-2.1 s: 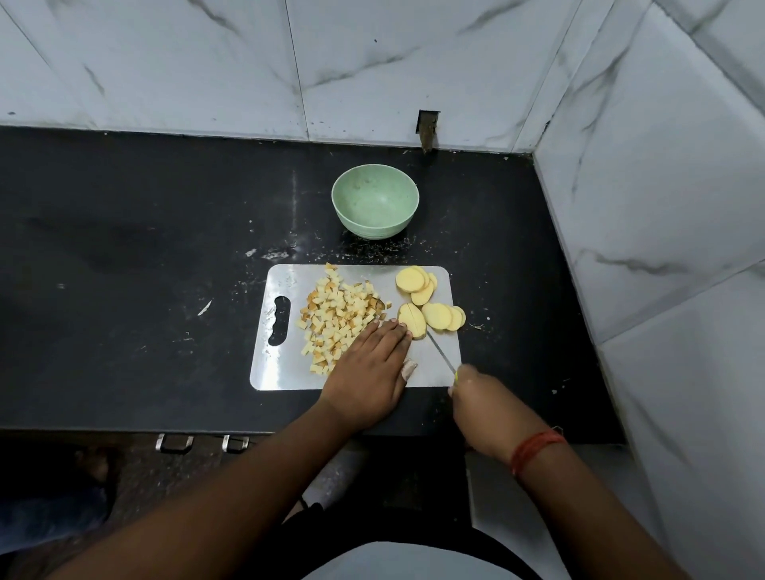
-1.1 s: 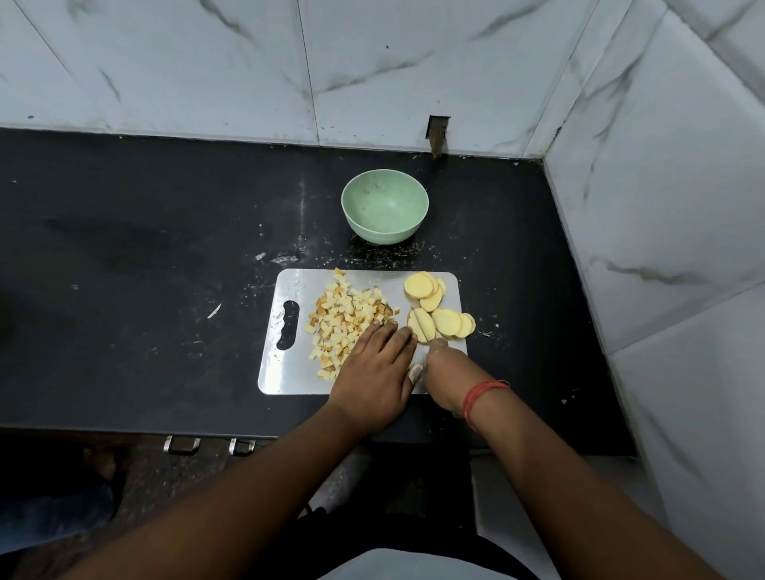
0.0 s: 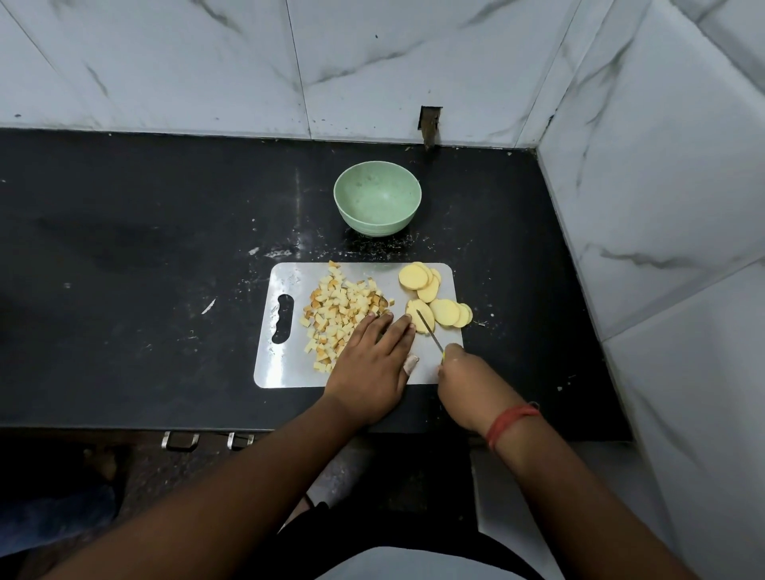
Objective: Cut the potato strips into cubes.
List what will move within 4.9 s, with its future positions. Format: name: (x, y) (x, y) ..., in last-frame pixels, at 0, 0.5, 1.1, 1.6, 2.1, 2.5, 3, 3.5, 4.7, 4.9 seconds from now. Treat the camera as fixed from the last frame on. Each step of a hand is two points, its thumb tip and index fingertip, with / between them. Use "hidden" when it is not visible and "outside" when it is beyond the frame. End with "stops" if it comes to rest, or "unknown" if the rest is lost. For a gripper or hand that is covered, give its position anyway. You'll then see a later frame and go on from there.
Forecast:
yellow-handled knife: (438, 343) (426, 335) (432, 357) (459, 345) (451, 281) (444, 294) (427, 294) (450, 296) (446, 362) (444, 358)
left hand: (411, 355)/(407, 325) (411, 356)/(408, 327) (410, 354)/(406, 326) (419, 367)/(416, 335) (424, 370)/(418, 335) (422, 364)/(413, 325) (424, 368)/(418, 325) (428, 369)/(421, 324) (418, 363)/(409, 328) (418, 363)/(408, 329)
right hand: (451, 374)/(450, 363) (432, 367)/(435, 343) (441, 382)/(439, 373) (456, 366)/(464, 371) (442, 310)/(458, 292) (435, 321)/(447, 315) (436, 318)/(437, 302) (447, 318)/(447, 305) (452, 389)/(454, 391) (457, 391)/(455, 381)

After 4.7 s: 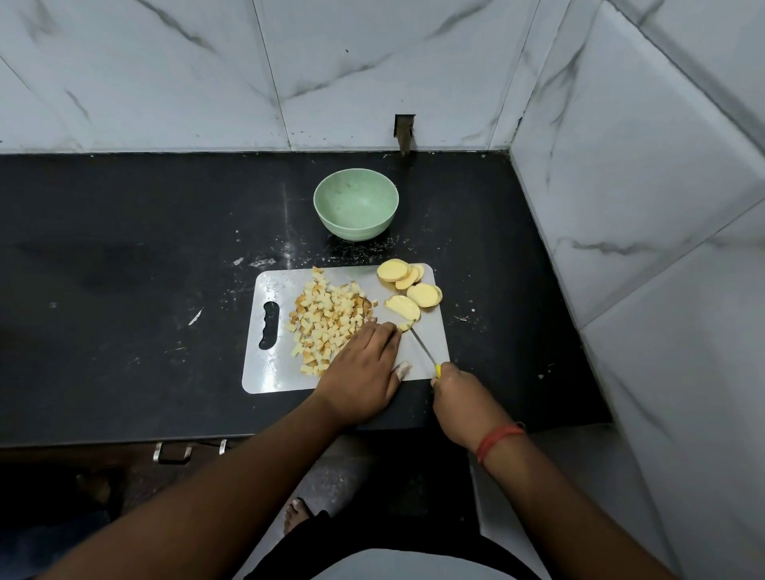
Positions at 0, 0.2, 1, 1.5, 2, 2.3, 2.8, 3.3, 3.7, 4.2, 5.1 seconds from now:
yellow-handled knife: (430, 358) (429, 354) (434, 362) (420, 351) (423, 349) (417, 352) (424, 359) (448, 333) (439, 346) (442, 341) (442, 335)
left hand: (403, 360)/(393, 328) (403, 361)/(393, 329) (403, 358)/(394, 327) (400, 357)/(391, 327) (396, 355)/(386, 326) (396, 355)/(386, 328) (394, 354)/(385, 327) (419, 359)/(412, 323) (393, 347)/(381, 319) (406, 340)/(391, 308) (403, 361)/(398, 328)
right hand: (437, 383)/(439, 386) (442, 386)/(441, 376) (442, 389)/(443, 388) (437, 379)/(437, 363) (430, 371)/(433, 371) (428, 376)/(431, 367) (434, 389)/(437, 389) (449, 351)/(458, 363) (449, 363)/(452, 373) (451, 362)/(451, 363) (445, 353)/(448, 360)

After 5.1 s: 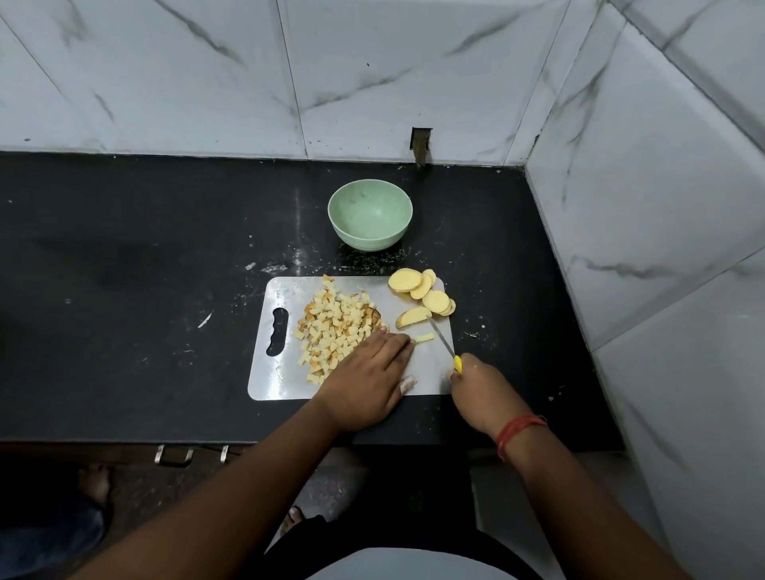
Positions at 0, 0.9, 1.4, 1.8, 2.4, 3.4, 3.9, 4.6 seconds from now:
yellow-handled knife: (451, 350) (448, 365) (444, 364) (450, 377) (446, 374) (431, 366) (451, 363) (470, 353)
right hand: (454, 369)/(456, 376) (458, 396)/(457, 390) (457, 395)/(454, 390) (456, 407)/(460, 392) (453, 402)/(456, 396) (441, 396)/(442, 393) (449, 386)/(456, 398) (462, 369)/(471, 383)

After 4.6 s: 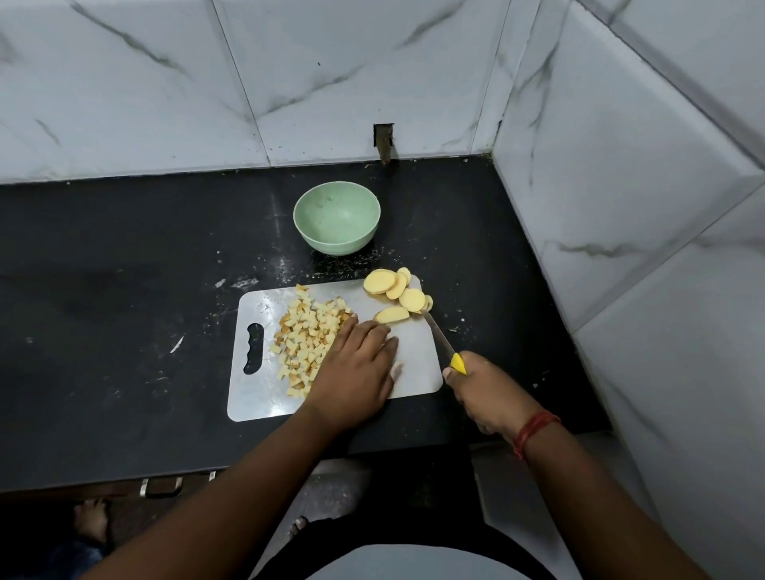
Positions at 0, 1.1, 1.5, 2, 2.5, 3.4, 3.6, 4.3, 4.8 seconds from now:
yellow-handled knife: (449, 349) (443, 352) (444, 353) (443, 355) (454, 350) (452, 341) (455, 341) (439, 356) (432, 352)
left hand: (395, 362)/(388, 339) (363, 332)/(369, 304) (389, 328)/(386, 298) (385, 314)/(384, 298) (396, 321)/(397, 309) (432, 373)/(411, 340) (422, 373)/(407, 357) (413, 379)/(410, 349) (413, 378)/(412, 349)
right hand: (443, 366)/(453, 380) (437, 370)/(448, 382) (437, 371)/(449, 384) (435, 374)/(447, 386) (444, 368)/(454, 380) (441, 361)/(445, 373) (446, 359)/(450, 370) (437, 375)/(441, 387) (439, 377)/(436, 378)

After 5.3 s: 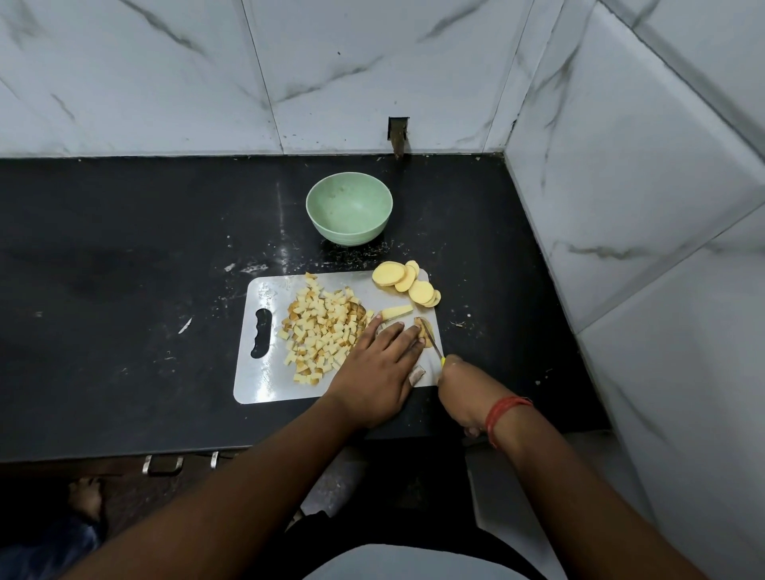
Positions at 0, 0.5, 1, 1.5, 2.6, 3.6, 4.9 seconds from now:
yellow-handled knife: (438, 350) (448, 380) (453, 361) (442, 357) (429, 357) (425, 358) (442, 362)
potato piece with brown skin: (423, 332) (424, 332) (427, 333) (416, 338) (412, 330) stops
left hand: (418, 368)/(415, 340) (418, 369)/(415, 339) (422, 373)/(418, 335) (415, 371)/(405, 339) (407, 363)/(400, 332) (400, 361)/(394, 333) (397, 359)/(390, 332)
right hand: (444, 380)/(444, 376) (448, 434)/(453, 420) (461, 387)/(463, 382) (448, 383)/(451, 383) (439, 386)/(439, 379) (438, 388)/(440, 373) (445, 384)/(452, 392)

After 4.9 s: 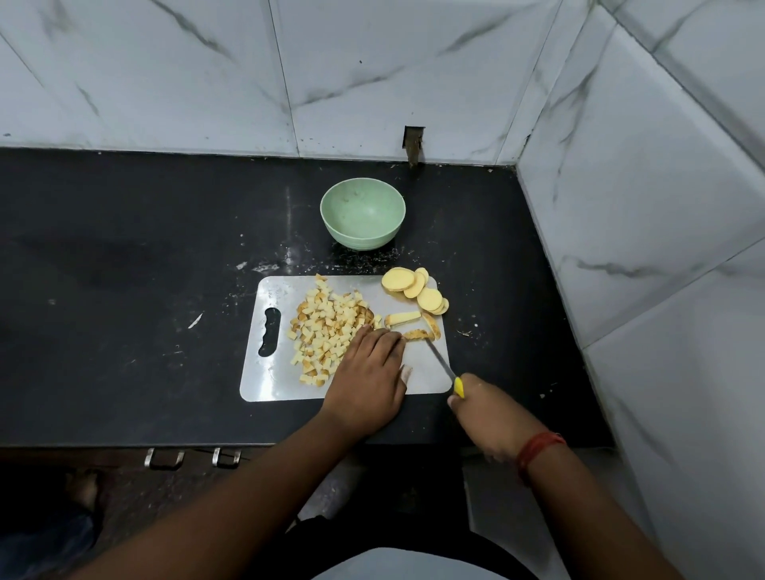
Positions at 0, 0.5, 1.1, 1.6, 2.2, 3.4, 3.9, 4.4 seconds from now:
yellow-handled knife: (448, 370) (469, 355) (453, 369) (461, 354) (447, 353) (446, 364) (434, 360) (465, 342)
left hand: (403, 365)/(397, 338) (432, 367)/(425, 341) (420, 361)/(415, 332) (421, 362)/(411, 333) (421, 360)/(413, 329) (416, 362)/(405, 330) (414, 359)/(404, 332) (435, 367)/(429, 331)
right hand: (451, 392)/(457, 400) (464, 372)/(470, 385) (457, 391)/(463, 398) (463, 373)/(468, 380) (453, 375)/(455, 374) (456, 393)/(456, 390) (446, 390)/(447, 381) (461, 362)/(468, 371)

